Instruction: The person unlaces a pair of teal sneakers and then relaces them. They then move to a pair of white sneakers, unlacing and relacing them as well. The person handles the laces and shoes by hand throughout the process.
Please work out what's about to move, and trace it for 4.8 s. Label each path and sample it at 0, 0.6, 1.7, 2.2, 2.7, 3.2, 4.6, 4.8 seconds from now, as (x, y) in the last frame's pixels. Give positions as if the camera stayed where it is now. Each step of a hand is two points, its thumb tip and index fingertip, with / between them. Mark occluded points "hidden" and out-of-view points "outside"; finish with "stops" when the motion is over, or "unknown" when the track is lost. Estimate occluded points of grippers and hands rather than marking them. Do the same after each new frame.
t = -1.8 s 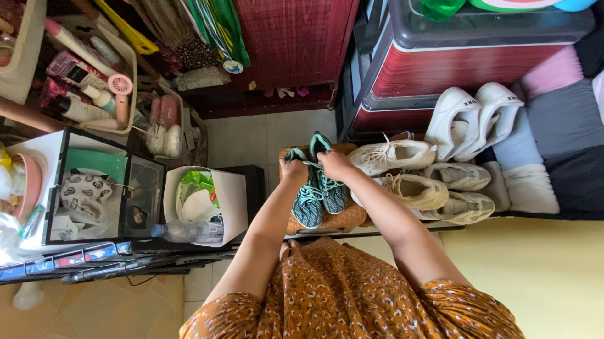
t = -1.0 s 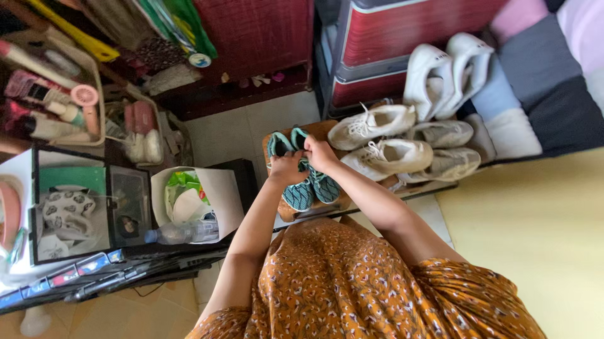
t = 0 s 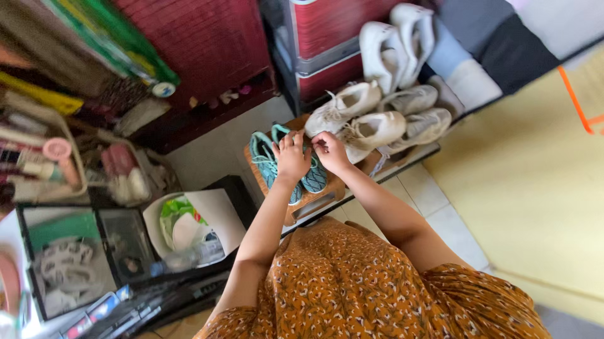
teal knit sneaker: (273, 169) (273, 169) (276, 161) (276, 153) (286, 146) (293, 172) stops
teal knit sneaker: (304, 165) (309, 152) (308, 151) (305, 146) (316, 141) (316, 131) stops
cream lace-up sneaker: (343, 108) (343, 108) (343, 108) (343, 108) (343, 108) (353, 91) (302, 133) (289, 145)
cream lace-up sneaker: (370, 134) (378, 127) (390, 119) (390, 119) (390, 119) (391, 106) (367, 105) (340, 120)
left hand: (309, 150)/(302, 129) (369, 139)/(370, 119) (302, 151)/(287, 138) (294, 150)/(289, 139) (306, 137)/(297, 119) (361, 94)/(360, 89) (310, 114)/(303, 114) (297, 129)/(290, 132)
right hand: (316, 145)/(315, 141) (401, 137)/(401, 131) (317, 149)/(307, 131) (303, 165)/(297, 132) (336, 126)/(331, 116) (393, 100)/(404, 84) (348, 67)/(333, 74) (322, 84)/(308, 90)

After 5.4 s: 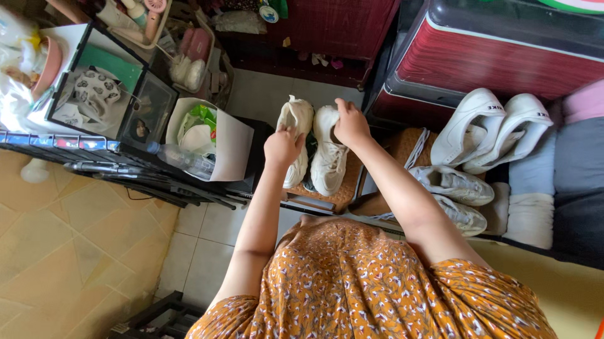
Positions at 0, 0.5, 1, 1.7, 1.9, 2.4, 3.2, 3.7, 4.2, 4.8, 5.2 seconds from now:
cream lace-up sneaker: (293, 139) (308, 146) (304, 146) (318, 152) stops
cream lace-up sneaker: (328, 153) (343, 159) (344, 160) (369, 158) (371, 161) (387, 160) (395, 157) stops
pair of gray-white sneakers: (451, 198) (451, 198) (451, 198) (451, 198) (451, 198) (451, 198) (451, 198) (451, 198) (447, 196) (453, 196) (412, 186)
white Nike sneaker: (467, 127) (467, 127) (467, 127) (467, 127) (467, 127) (467, 127) (467, 127) (467, 127) (467, 127) (467, 127) (450, 116)
white Nike sneaker: (512, 132) (512, 132) (512, 132) (512, 132) (512, 132) (512, 132) (508, 135) (508, 131) (528, 131) (528, 130) (534, 150)
left hand: (303, 134)/(292, 132) (317, 141)/(309, 139) (321, 132)/(310, 126) (374, 160)/(374, 145) (365, 156)/(367, 143) (371, 157)/(369, 140) (398, 150)/(398, 137) (409, 165)/(409, 153) (420, 185)/(425, 181) (415, 190)/(417, 174) (367, 186)/(363, 174)
right hand: (341, 119)/(337, 102) (362, 129)/(356, 116) (363, 138)/(369, 113) (376, 159)/(380, 144) (370, 165)/(376, 149) (379, 162)/(383, 144) (468, 134)/(497, 130) (469, 127)/(496, 122) (484, 163)/(498, 156) (492, 160)/(495, 157) (441, 134)/(447, 128)

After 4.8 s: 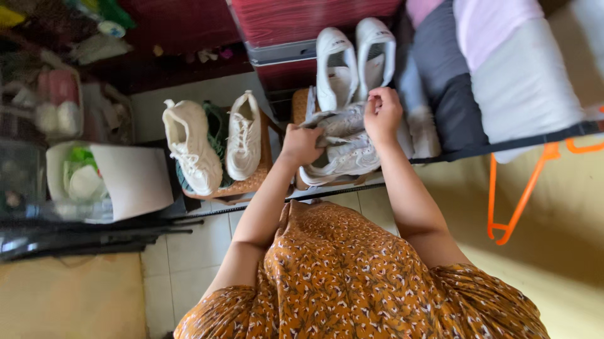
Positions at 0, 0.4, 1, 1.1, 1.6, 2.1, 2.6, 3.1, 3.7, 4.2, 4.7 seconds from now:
cream lace-up sneaker: (192, 148) (192, 148) (192, 148) (192, 148) (192, 148) (192, 148) (192, 148) (192, 148) (201, 150) (351, 151) (382, 152)
cream lace-up sneaker: (243, 137) (243, 137) (243, 137) (243, 137) (243, 137) (243, 137) (226, 142) (204, 144) (215, 157) (351, 190) (387, 185)
pair of gray-white sneakers: (342, 143) (285, 149) (282, 147) (284, 145) (284, 138) (276, 130) (128, 128) (108, 159) (134, 141) (251, 117) (296, 123)
white Nike sneaker: (336, 69) (325, 68) (332, 76) (332, 75) (345, 82) (347, 83) (371, 79) stops
white Nike sneaker: (376, 58) (381, 75) (381, 75) (381, 75) (381, 75) (384, 71) (409, 72) stops
left hand: (323, 148)/(321, 133) (270, 160)/(263, 151) (266, 162)/(255, 155) (269, 160)/(257, 154) (271, 154)/(259, 149) (267, 150)/(255, 144) (161, 158)/(146, 165) (138, 177)/(131, 181) (158, 156)/(148, 157) (248, 132)/(238, 128) (280, 136)/(271, 128)
right hand: (373, 97)/(373, 93) (322, 87)/(324, 80) (335, 90)/(348, 73) (332, 90)/(332, 65) (345, 94)/(350, 78) (350, 88)/(351, 84) (239, 134)/(234, 114) (239, 131)/(216, 109) (214, 157)/(227, 130) (362, 146)/(380, 152) (388, 145)/(402, 153)

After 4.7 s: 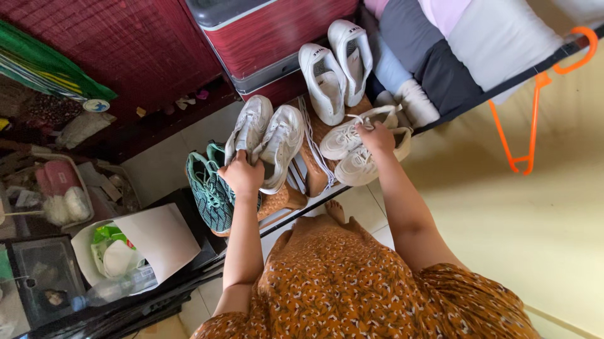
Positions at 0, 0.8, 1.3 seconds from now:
cream lace-up sneaker: (354, 134) (348, 118) (352, 118)
cream lace-up sneaker: (370, 160) (364, 144) (366, 146)
right hand: (356, 125)/(372, 127) (351, 128)/(373, 110) (361, 134)/(378, 111)

